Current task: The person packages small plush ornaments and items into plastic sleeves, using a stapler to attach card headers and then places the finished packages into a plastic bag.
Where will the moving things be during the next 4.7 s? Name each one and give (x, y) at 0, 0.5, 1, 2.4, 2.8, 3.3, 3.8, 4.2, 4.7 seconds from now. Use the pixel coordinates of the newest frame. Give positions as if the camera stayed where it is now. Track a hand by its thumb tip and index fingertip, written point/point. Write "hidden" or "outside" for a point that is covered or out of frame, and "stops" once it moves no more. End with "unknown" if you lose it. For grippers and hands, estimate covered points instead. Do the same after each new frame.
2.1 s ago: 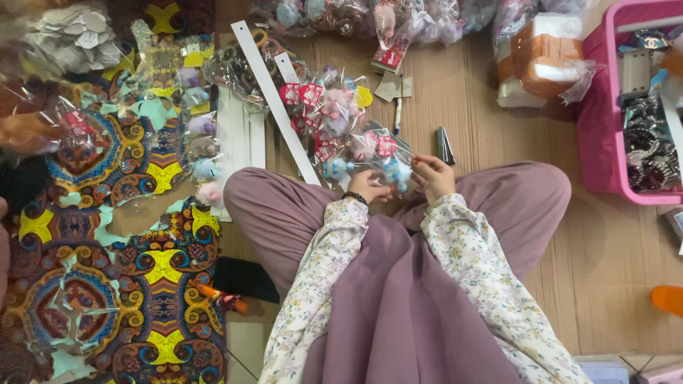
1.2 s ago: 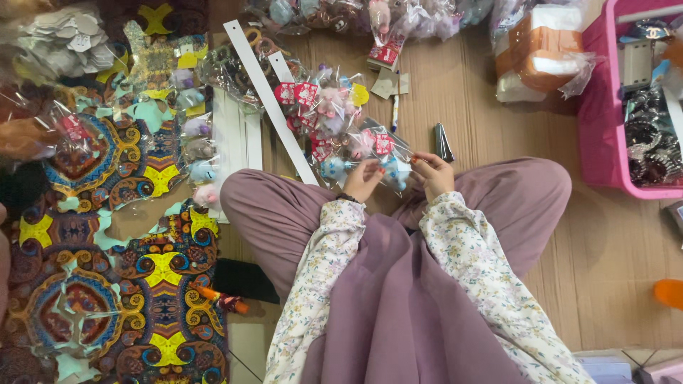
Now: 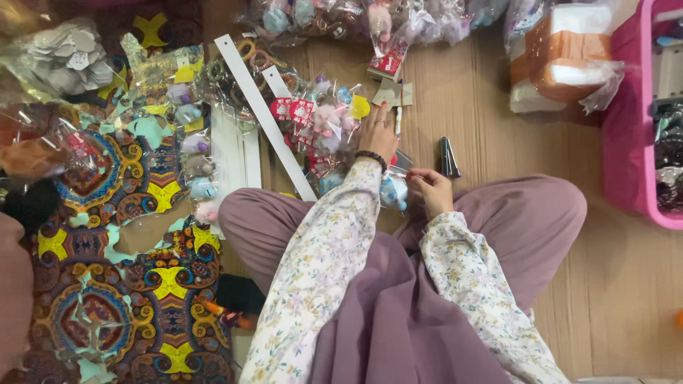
blue plush in clear sleeve: (394, 191) (392, 190) (389, 207) (387, 218) (383, 216) (386, 216) (383, 212) (376, 207) (375, 209)
red header card: (385, 96) (394, 123) (379, 183) (382, 197) (380, 196) (385, 195) (382, 193) (375, 189) (379, 193)
metal stapler: (448, 158) (448, 158) (448, 158) (448, 158) (448, 158) (448, 158) (448, 158) (446, 160) (434, 154)
left hand: (396, 134)/(392, 121) (390, 130)/(395, 122) (380, 193)/(377, 170) (381, 199)/(376, 182) (379, 197)/(372, 182) (381, 197)/(376, 185) (379, 194)/(376, 183) (368, 194)/(363, 183) (374, 196)/(371, 189)
right hand: (409, 176)/(411, 168) (409, 175)/(411, 167) (395, 192)/(392, 183) (392, 194)/(394, 189) (394, 195)/(392, 186) (391, 200)/(394, 188) (395, 193)/(395, 185) (428, 168)/(442, 159) (420, 166)/(429, 150)

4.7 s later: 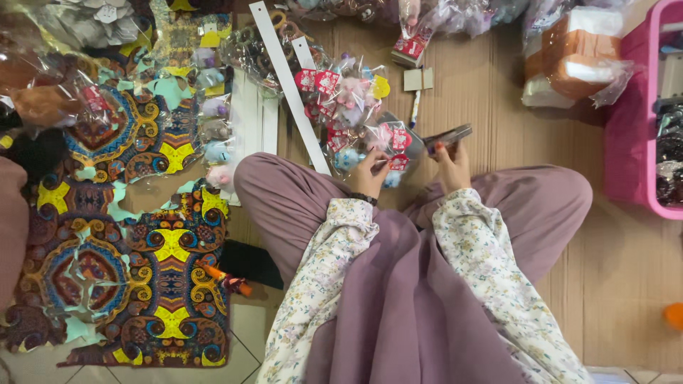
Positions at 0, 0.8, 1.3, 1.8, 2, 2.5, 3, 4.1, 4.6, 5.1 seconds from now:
blue plush in clear sleeve: (392, 178) (404, 185) (397, 181) (353, 137) (343, 107) (350, 112) (342, 105) stops
red header card: (398, 162) (403, 166) (400, 159) (335, 122) (320, 87) (327, 84) (328, 75) stops
metal stapler: (448, 138) (422, 152) (425, 145) (435, 150) (436, 150) (436, 150) (441, 144) (447, 143) (458, 143) (429, 161)
long white card strip: (289, 87) (289, 87) (289, 87) (289, 87) (289, 87) (289, 87) (289, 87) (285, 75) (300, 80) (383, 101)
left hand: (392, 165)/(389, 158) (414, 182)/(402, 158) (408, 178)/(397, 148) (352, 132)/(320, 135) (340, 103)/(309, 102) (366, 142)/(319, 103) (365, 131)/(333, 87) (308, 131)/(302, 133) (322, 120)/(307, 116) (382, 150)/(372, 141)
right hand: (437, 142)/(447, 128) (406, 167)/(415, 145) (410, 152)/(418, 143) (426, 158)/(445, 151) (428, 159)/(445, 151) (428, 158)/(444, 150) (433, 151)/(451, 142) (438, 155)/(463, 142) (442, 146)/(460, 139) (406, 162)/(408, 157)

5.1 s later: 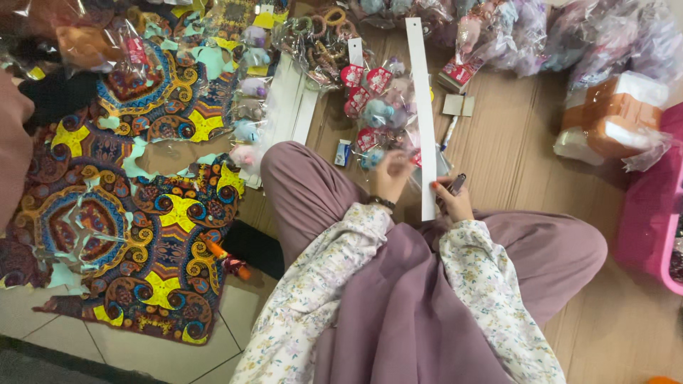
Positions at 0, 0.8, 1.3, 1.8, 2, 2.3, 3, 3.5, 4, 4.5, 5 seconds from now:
blue plush in clear sleeve: (378, 112) (413, 167) (421, 202) (423, 205) (421, 206) (420, 208) (422, 211) (414, 177) (419, 177) (414, 186) (419, 197)
red header card: (378, 80) (410, 141) (423, 176) (427, 179) (429, 181) (431, 182) (432, 184) (398, 157) (398, 159) hidden hidden
metal stapler: (456, 186) (455, 179) (457, 176) (478, 183) (489, 172) (458, 161) (456, 161) (456, 118) (456, 99) (457, 170) (456, 185)
long white card strip: (424, 117) (432, 123) (431, 109) (433, 108) (440, 109) (446, 105) (460, 104) (339, 88) (350, 93) (371, 84) (385, 84)
pink plush in clear sleeve: (401, 91) (401, 91) (401, 91) (401, 91) (401, 91) (401, 91) (401, 91) (401, 91) (407, 97) (411, 166) (418, 177)
left hand: (414, 164)/(407, 154) (405, 150)/(398, 135) (421, 178)/(414, 166) (423, 182)/(419, 169) (423, 183)/(421, 170) (425, 186)/(425, 172) (436, 185)/(428, 175) (396, 156)/(364, 132) (395, 160)/(392, 144) (393, 146)/(380, 141) (408, 161)/(398, 153)
right hand: (433, 181)/(436, 177) (434, 175)/(436, 172) (455, 166)/(438, 175) (495, 167)/(468, 162) (510, 164)/(479, 158) (444, 153)/(450, 160) (426, 157)/(434, 161) (440, 109)/(436, 107) (424, 98)/(437, 98) (428, 163)/(435, 166) (427, 183)/(434, 183)

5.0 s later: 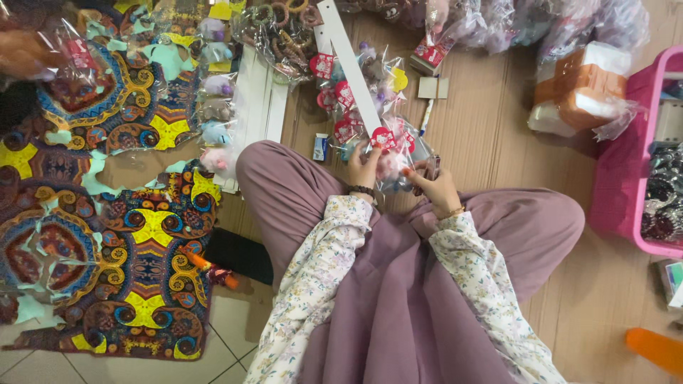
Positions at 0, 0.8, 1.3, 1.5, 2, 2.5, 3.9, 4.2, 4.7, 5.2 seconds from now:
blue plush in clear sleeve: (397, 183) (403, 192) (400, 193) (397, 196) (394, 196) (393, 193) (386, 196) (387, 196) (390, 197) (384, 194)
metal stapler: (431, 169) (436, 175) (459, 156) (446, 130) hidden hidden (416, 174) (427, 172) (424, 89) (408, 80)
long white card strip: (351, 70) (377, 85) (386, 70) (405, 66) (415, 64) (397, 61) (376, 72) (377, 72) (381, 67) (389, 60)
pink plush in clear sleeve: (393, 164) (400, 172) (401, 175) (402, 178) hidden hidden hidden hidden (391, 181) (387, 177)
purple plush in clear sleeve: (370, 104) (370, 104) (370, 104) (370, 104) (370, 104) (370, 104) (391, 160) (391, 164) (393, 164) (386, 161)
left hand: (382, 148)/(371, 141) (390, 154)/(386, 155) (394, 154)/(389, 145) (396, 158)/(393, 146) (397, 156)/(395, 141) (396, 152)/(390, 134) (377, 142)/(369, 138) (378, 144)/(370, 142) (379, 142)/(373, 140) (389, 145)/(381, 140)
right hand: (403, 170)/(410, 169) (413, 178)/(420, 181) (471, 134)/(440, 149) (461, 108)/(427, 128) (431, 101)/(427, 104) (417, 92)/(404, 100) (405, 160)/(407, 163) (415, 159)/(416, 162) (417, 72)/(393, 102) (416, 83)/(404, 91)

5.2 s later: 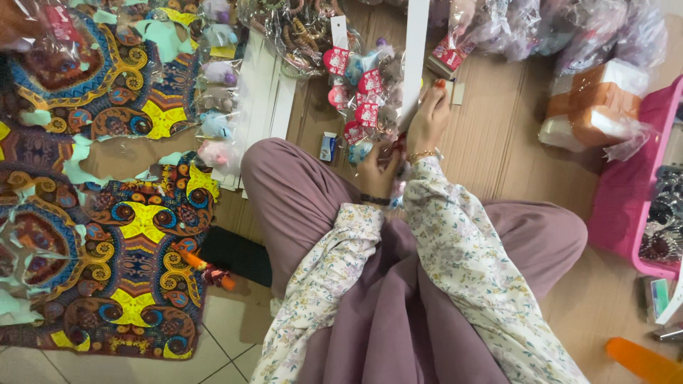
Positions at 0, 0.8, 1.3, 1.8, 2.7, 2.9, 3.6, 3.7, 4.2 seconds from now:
metal stapler: (434, 86) (409, 69) (439, 92) (433, 152) (434, 87) (402, 107) (433, 80) (425, 72) hidden
long white card strip: (414, 62) (363, 74) (369, 83) (371, 68) (360, 78) (359, 79) (366, 80) (368, 80) (379, 76)
brown plush in clear sleeve: (398, 79) (398, 79) (403, 93) (399, 138) (384, 148) (385, 144) (387, 150) (389, 150) hidden
left hand: (406, 151)/(396, 145) (358, 144)/(368, 143) (371, 143)/(367, 139) (371, 137)/(372, 122) (368, 129)/(355, 118) (366, 131)/(355, 119) (372, 132)/(361, 121) (375, 135)/(363, 122) (382, 141)/(374, 125)
right hand: (441, 90)/(425, 96) (396, 72)/(412, 36) (420, 92)/(429, 78) (413, 145)/(419, 141) (417, 70)/(402, 96) (378, 117)/(386, 103) (411, 72)/(403, 83) (404, 60)/(389, 85) (415, 67)/(398, 84)

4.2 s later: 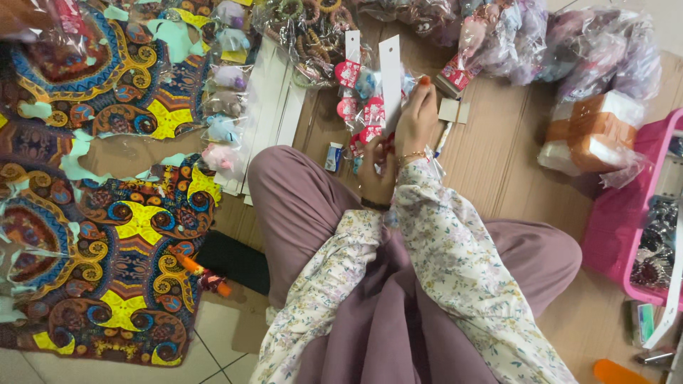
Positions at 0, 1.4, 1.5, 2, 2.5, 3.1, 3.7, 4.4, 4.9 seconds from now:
metal stapler: hidden (455, 136) (454, 139) (433, 147) (438, 145) (383, 72) (431, 69) (401, 138) (410, 143)
long white card strip: (392, 91) (354, 98) (355, 98) (356, 101) (434, 180) (428, 202) (370, 99) (367, 84) (364, 85)
tan plush in clear sleeve: hidden (442, 96) (426, 96) stops
blue plush in clear sleeve: (367, 83) (367, 83) (367, 83) (367, 83) (367, 83) (366, 75) (420, 56) (379, 141) (378, 143)
left hand: (391, 154)/(383, 138) (356, 149)/(352, 135) (358, 149)/(355, 136) (362, 150)/(355, 138) (410, 190)/(404, 177) (404, 196)/(403, 189) (370, 131)/(368, 124) (364, 121)/(356, 115) (366, 120)/(359, 119)
right hand: (430, 85)/(411, 99) (448, 116)/(453, 112) (445, 126)/(453, 119) (415, 152)/(426, 139) (427, 154)/(426, 137) (375, 80)/(378, 45) (417, 67)/(436, 49) (380, 145)/(391, 122) (389, 148)/(395, 138)

